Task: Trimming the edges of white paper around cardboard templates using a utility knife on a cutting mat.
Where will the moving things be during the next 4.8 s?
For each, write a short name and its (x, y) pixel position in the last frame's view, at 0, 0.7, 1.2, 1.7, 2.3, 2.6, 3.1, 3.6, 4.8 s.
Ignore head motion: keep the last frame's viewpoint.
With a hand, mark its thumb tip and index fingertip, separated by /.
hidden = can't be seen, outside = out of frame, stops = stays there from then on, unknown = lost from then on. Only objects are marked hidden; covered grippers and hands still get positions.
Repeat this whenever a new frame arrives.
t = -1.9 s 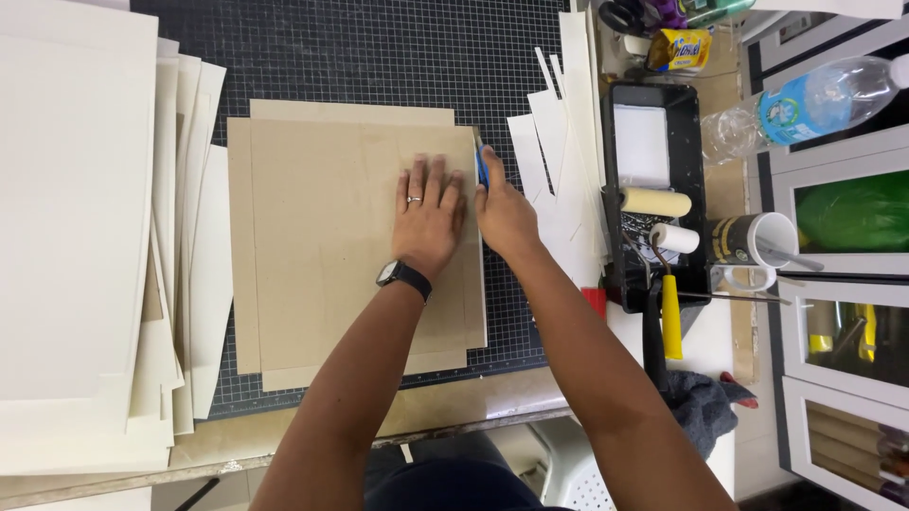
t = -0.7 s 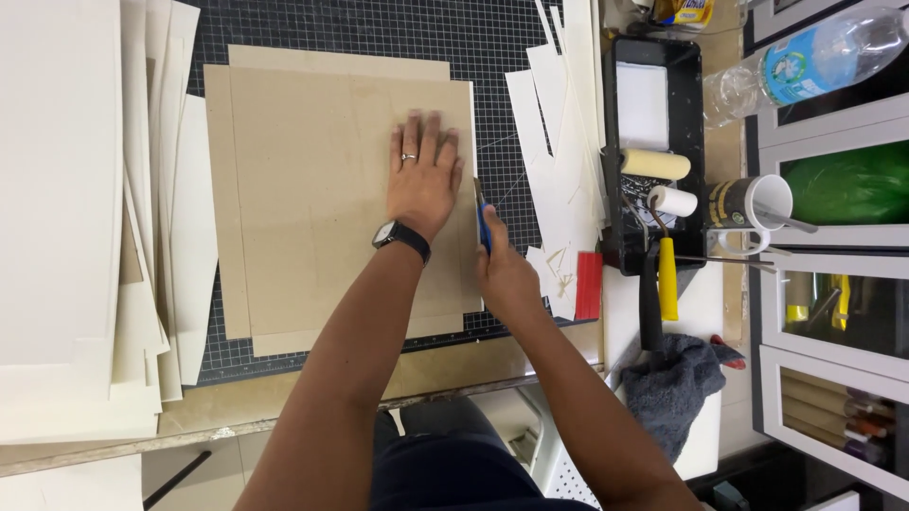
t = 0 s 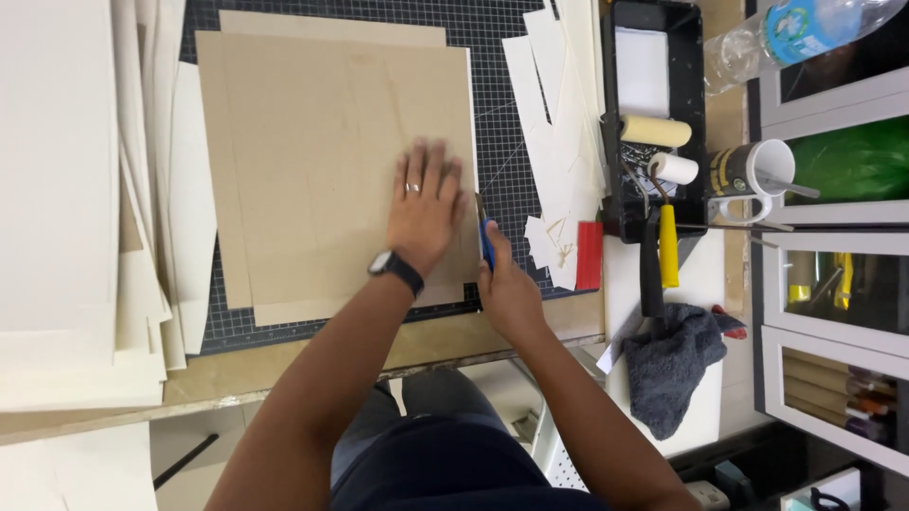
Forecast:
blue utility knife: (486, 240) (487, 281) (491, 321) (491, 339) (527, 260) (498, 239) (526, 241) (501, 268) (521, 321)
left hand: (466, 198)/(457, 164) (465, 237)/(459, 203) (466, 236)/(458, 203) (464, 235)/(457, 204) (391, 237)/(387, 211) (279, 220)/(252, 200) (258, 220)/(219, 196) (401, 247)/(400, 219) (467, 269)/(465, 247)
right hand: (486, 269)/(491, 231) (487, 310)/(494, 269) (493, 348)/(497, 308) (488, 365)/(496, 321) (520, 286)/(529, 243) (497, 264)/(502, 222) (519, 260)/(531, 219) (498, 289)/(505, 246) (516, 347)/(514, 300)

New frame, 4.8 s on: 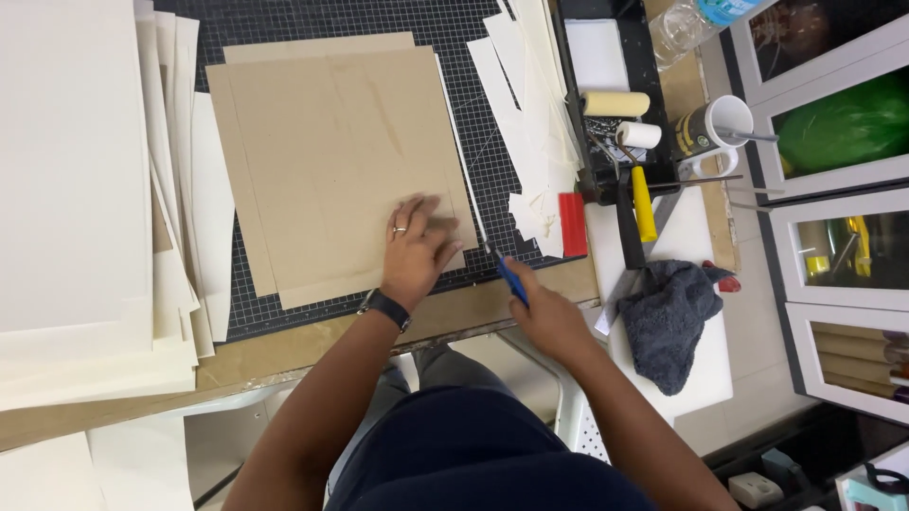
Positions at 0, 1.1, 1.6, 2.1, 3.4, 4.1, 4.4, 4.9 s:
blue utility knife: (513, 280) (520, 193) (503, 171) (464, 127) (448, 112) (465, 114) (481, 115) (462, 122)
notched cardboard template with trimmed paper: (344, 166) (328, 187) (344, 230) (359, 224) stops
thin white paper strip: (462, 156) (480, 96) stops
left hand: (460, 243)/(456, 224) (269, 214)/(256, 216) (402, 313)/(433, 329) (430, 126)/(426, 103) (424, 122)/(420, 102) (423, 120)/(417, 112) (419, 121)/(415, 111) (563, 184)/(579, 150)
right hand: (510, 303)/(505, 262) (515, 203)/(530, 169) (500, 184)/(511, 149) (462, 146)/(459, 105) (460, 132)/(448, 102) (471, 134)/(463, 103) (478, 135)/(477, 103) (464, 139)/(464, 104)

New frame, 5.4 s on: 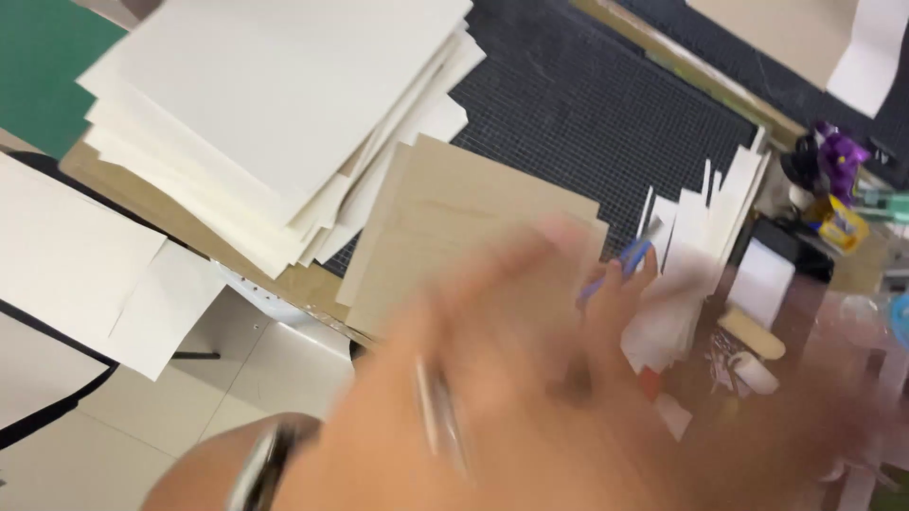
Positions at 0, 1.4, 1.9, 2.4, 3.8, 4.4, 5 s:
blue utility knife: (625, 261) (595, 332) (544, 314) (478, 259) (483, 332) (569, 351) (544, 317)
notched cardboard template with trimmed paper: (469, 248) (467, 283) (218, 92) outside hidden hidden hidden
cardboard template with wide white paper border: (291, 78) (291, 78) (291, 78) (291, 78) outside (465, 147) (463, 151)
left hand: (623, 310)/(543, 346) (400, 237)/(404, 227) unknown
right hand: (611, 268)/(646, 245) (598, 319)/(632, 330) (552, 290)/(586, 295) (467, 253)/(510, 254) (476, 327)/(489, 324) (561, 353)/(598, 344) (534, 329)/(562, 300)

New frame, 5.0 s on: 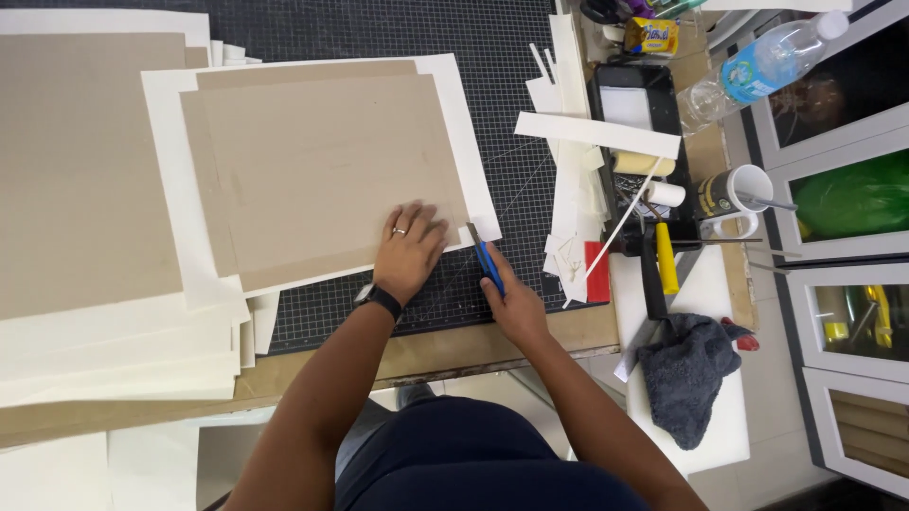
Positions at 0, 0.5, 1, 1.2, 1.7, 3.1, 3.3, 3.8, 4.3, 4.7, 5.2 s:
blue utility knife: (487, 264) (578, 126) (575, 114) (559, 128) (480, 269) (472, 262) (472, 263) (476, 283) (509, 269) (474, 164) (447, 103)
wide white paper strip: (598, 135) (594, 133) (573, 132) (574, 128) hidden hidden hidden hidden hidden hidden hidden
left hand: (445, 242)/(445, 225) (446, 240)/(445, 224) (445, 239)/(443, 226) (445, 239)/(442, 225) (447, 242)/(451, 222) (452, 243)/(451, 225) (452, 243)/(451, 224) (452, 244)/(451, 225) (451, 238)/(450, 226) (438, 167)/(430, 145) (439, 162)/(431, 138)
right hand: (486, 279)/(492, 241) (593, 148)/(601, 126) (558, 142)/(586, 134) (547, 152)/(571, 154) (479, 286)/(487, 249) (478, 282)/(476, 255) (477, 287)/(476, 258) (480, 307)/(480, 274) (502, 289)/(507, 256) (475, 182)/(482, 147) (447, 122)/(451, 89)

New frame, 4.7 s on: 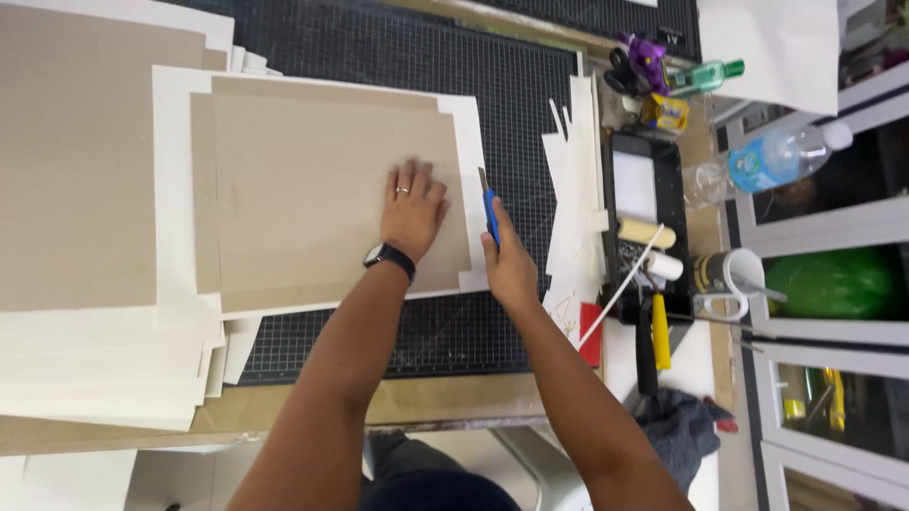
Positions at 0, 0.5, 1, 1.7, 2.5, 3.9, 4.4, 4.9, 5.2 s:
blue utility knife: (490, 212) (469, 146) (465, 143) (466, 156) (472, 188) (484, 289) (488, 312) (491, 338) (500, 354)
right hand: (489, 231)/(500, 196) (467, 164)/(475, 133) (464, 166)/(471, 135) (468, 180)/(470, 155) (474, 211)/(477, 186) (485, 316)/(489, 285) (487, 339)/(493, 306) (489, 369)/(497, 330) (496, 381)/(506, 340)

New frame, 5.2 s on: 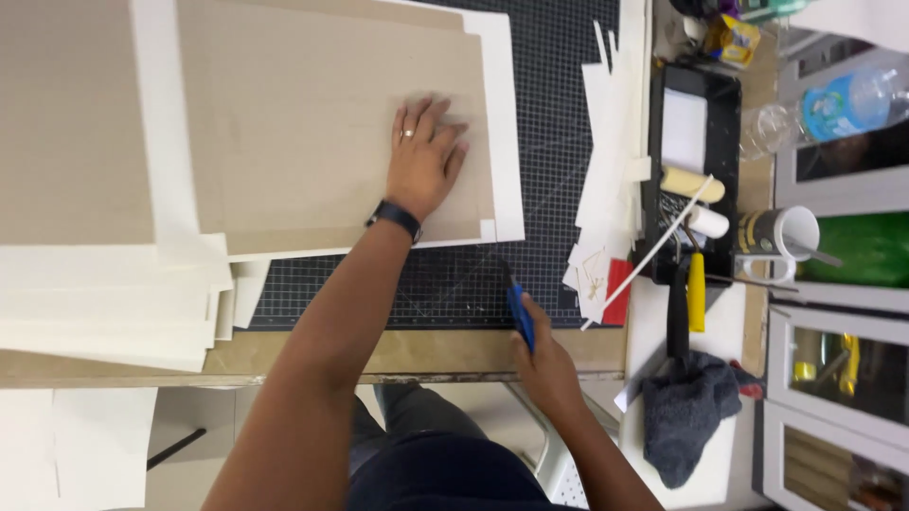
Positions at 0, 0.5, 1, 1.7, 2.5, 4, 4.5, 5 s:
blue utility knife: (520, 312) (474, 299) (504, 229) (461, 290) (449, 310) (487, 319) (520, 266) (558, 204)
cardboard template with wide white paper border: (341, 121) (343, 121) (364, 113) (436, 137) (437, 133) (437, 133) (452, 135) (421, 154)
left hand: (462, 149)/(460, 129) (235, 205)/(186, 175) (319, 233)/(283, 202) (398, 244)/(400, 216) (407, 244)/(407, 213) (402, 223)/(400, 195) (375, 80)/(335, 28) (344, 229)/(302, 188)
right hand: (514, 340)/(526, 298) (470, 312)/(492, 270) (507, 225)/(525, 211) (465, 317)/(471, 270) (457, 335)/(449, 290) (482, 350)/(485, 295) (497, 267)/(508, 242) (534, 210)/(549, 189)

